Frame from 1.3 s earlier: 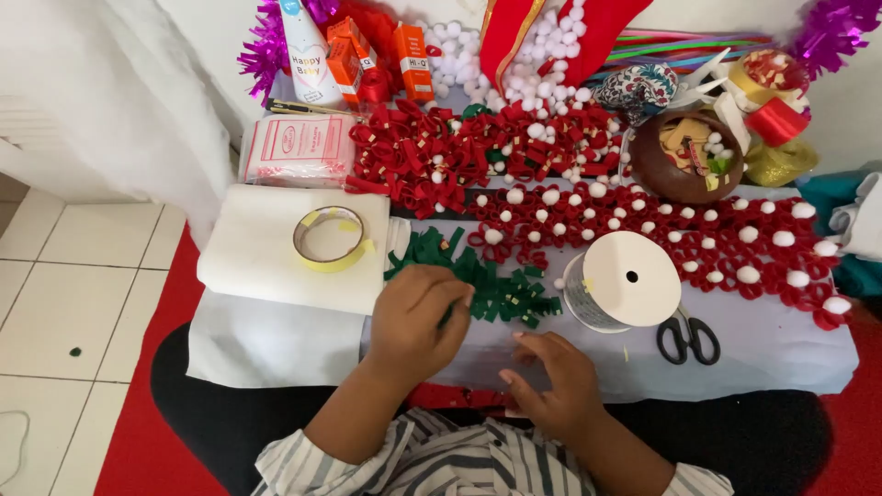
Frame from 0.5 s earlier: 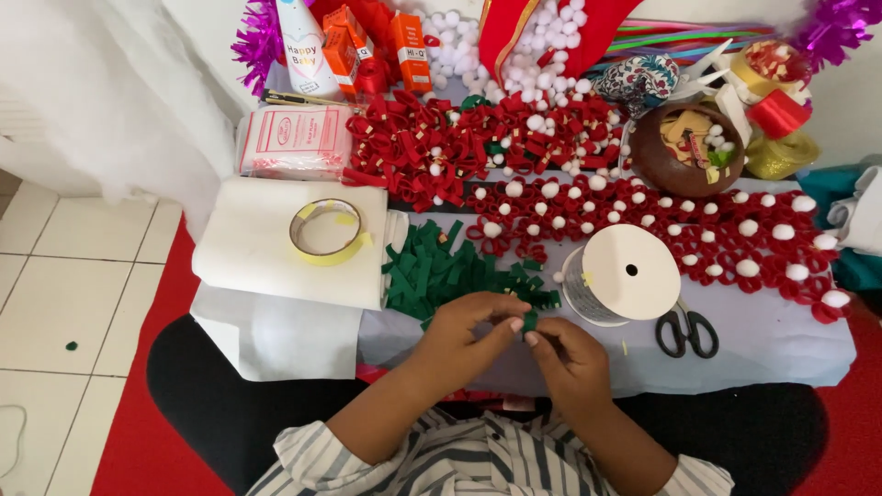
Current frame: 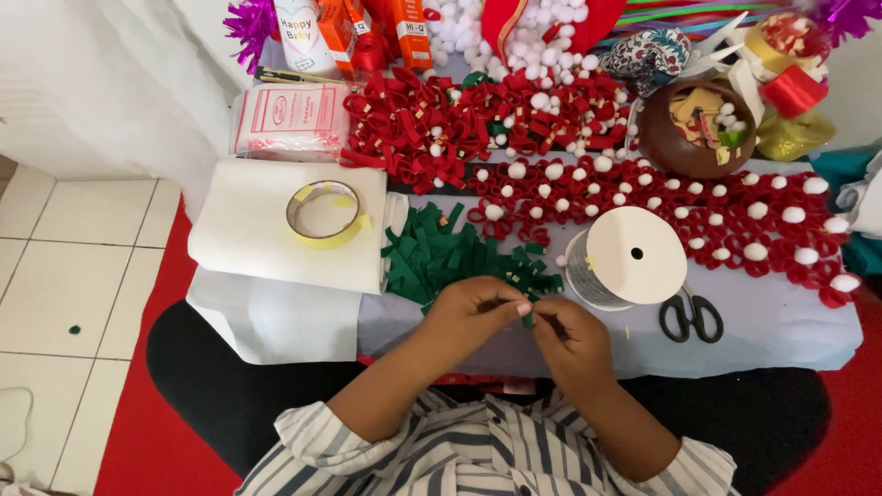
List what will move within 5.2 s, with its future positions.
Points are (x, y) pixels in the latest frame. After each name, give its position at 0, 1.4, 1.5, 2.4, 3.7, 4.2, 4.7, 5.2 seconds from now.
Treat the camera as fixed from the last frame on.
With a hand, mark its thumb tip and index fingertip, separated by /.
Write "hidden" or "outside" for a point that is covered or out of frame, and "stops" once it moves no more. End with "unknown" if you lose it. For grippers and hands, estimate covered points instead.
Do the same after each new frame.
small green ribbon strip: (528, 317) (528, 303) (527, 306) (530, 299) (538, 288) (532, 292) stops
left hand: (520, 306)/(526, 302) (516, 297)/(520, 294) (520, 301)/(526, 288) (524, 305)/(528, 283) (528, 289)/(539, 279) (523, 290)/(531, 282) (523, 283)/(529, 271) (519, 289)/(524, 259)
right hand: (538, 312)/(527, 313) (537, 306)/(529, 304) (532, 309)/(525, 311) (531, 312)/(530, 310) (593, 255)/(583, 254) (618, 254)/(607, 253) (562, 305)/(556, 300) (546, 298)/(538, 292)

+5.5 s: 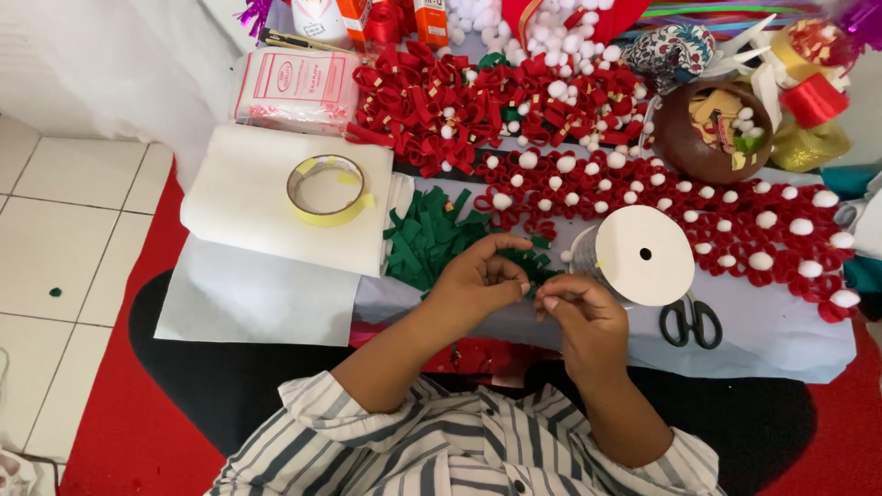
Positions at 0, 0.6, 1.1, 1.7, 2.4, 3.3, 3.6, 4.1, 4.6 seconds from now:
left hand: (520, 288)/(528, 248) (521, 291)/(532, 253) (522, 293)/(534, 250) (523, 296)/(533, 246) (523, 289)/(533, 251) (533, 291)/(535, 259) stops

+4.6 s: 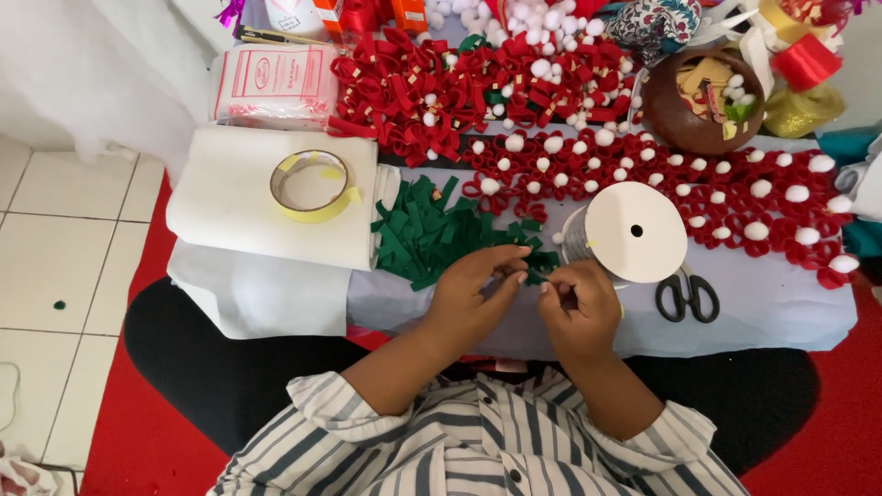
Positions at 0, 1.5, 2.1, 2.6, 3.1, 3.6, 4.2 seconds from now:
small green ribbon strip: hidden hidden (399, 210) (446, 247) (522, 267) stops
left hand: (522, 272)/(526, 250) (421, 216)/(418, 213) (394, 212)/(400, 209) (439, 246)/(448, 245) (513, 261)/(522, 252) (504, 268)/(523, 261) (507, 267)/(526, 258)
right hand: (546, 278)/(547, 281) (532, 287)/(532, 285) (584, 247)/(604, 253) (601, 244)/(597, 253) (595, 243)/(592, 251) (595, 240)/(595, 248) (600, 239)/(600, 245)

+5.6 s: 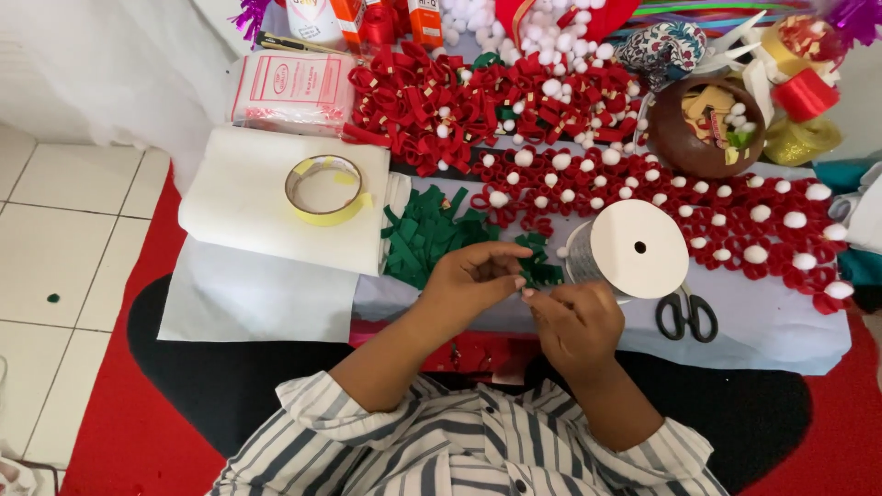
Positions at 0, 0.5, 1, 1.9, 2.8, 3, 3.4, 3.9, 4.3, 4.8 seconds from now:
left hand: (522, 284)/(527, 254) (517, 282)/(525, 251) (520, 284)/(527, 266) (522, 283)/(529, 278) (526, 285)/(530, 281) (525, 281)/(531, 279) (527, 280)/(532, 276) (527, 280)/(536, 276) (522, 270)/(531, 264) (510, 276)/(532, 269)
right hand: (535, 286)/(526, 293) (532, 284)/(520, 291) (529, 289)/(532, 283) (537, 290)/(537, 288) (542, 286)/(536, 285) (542, 289)/(546, 286) (542, 284)/(541, 284) (543, 285)/(540, 287) (534, 294)/(545, 295) (521, 296)/(528, 315)

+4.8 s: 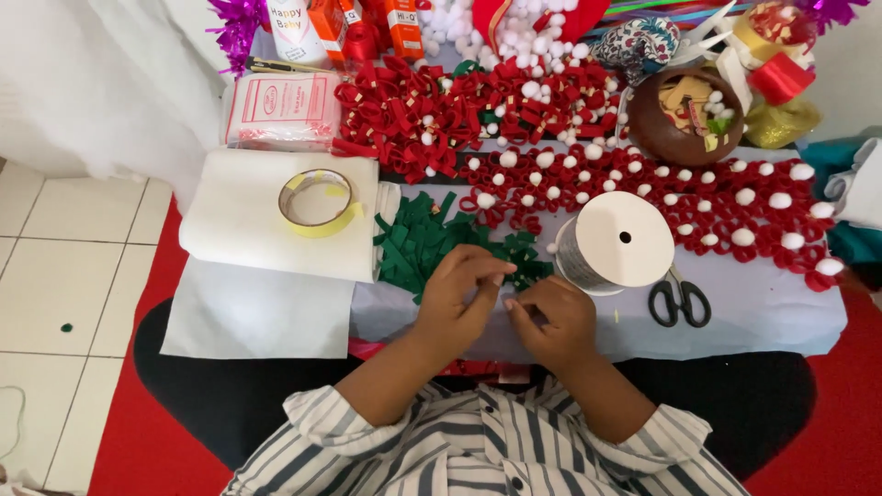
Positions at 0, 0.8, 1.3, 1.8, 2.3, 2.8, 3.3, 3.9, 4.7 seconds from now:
yellow tape roll: (317, 203) (317, 203) (317, 203) (317, 203) (309, 203) (454, 248) (555, 264) (565, 278) (564, 278)
black-handled scissors: (677, 293) (677, 293) (677, 293) (677, 293) (677, 300) (710, 309) (606, 339) (595, 334) (596, 333)
left hand: (494, 274)/(514, 265) (460, 239)/(466, 236) (458, 260)/(455, 238) (450, 237)/(451, 233) (336, 232)/(327, 223) (474, 273)/(457, 271) (576, 280)/(565, 249) (584, 288)/(574, 269) (581, 289)/(570, 267)
right hand: (509, 293)/(518, 312) (508, 298)/(520, 312) (507, 295)/(517, 311) (509, 297)/(520, 313) (674, 315)/(691, 303) (691, 335)/(714, 312) (588, 369)/(613, 323) (580, 354)/(593, 315) (581, 345)/(590, 314)

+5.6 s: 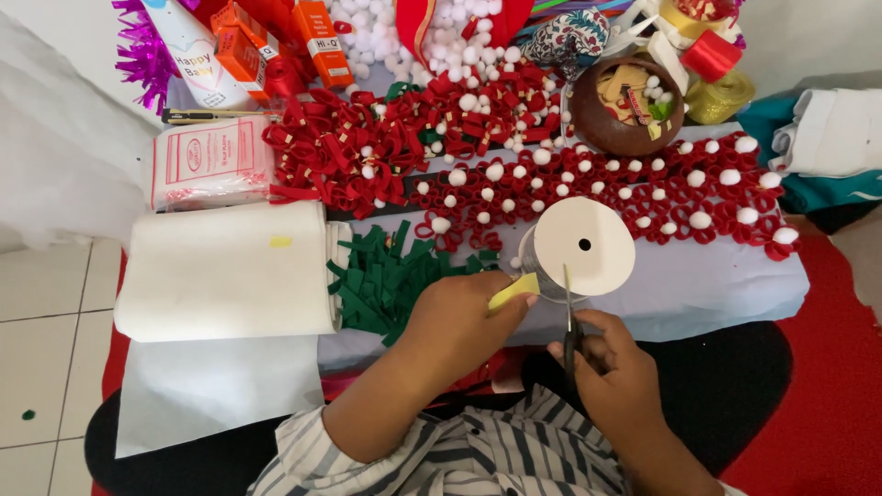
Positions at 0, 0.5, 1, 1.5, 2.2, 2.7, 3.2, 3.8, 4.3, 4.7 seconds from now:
black-handled scissors: (571, 331) (571, 352) (573, 354) (580, 358) (583, 354) (554, 374) (592, 359) (589, 362) (591, 360) (597, 357)
right hand: (555, 353)/(574, 316) (557, 366)/(585, 290) (559, 369)/(586, 292) (565, 361)/(577, 289) (570, 365)/(584, 280) (557, 399)/(587, 277) (573, 375)/(612, 287) (570, 377)/(595, 292) (577, 373)/(593, 286) (602, 357)/(591, 294)

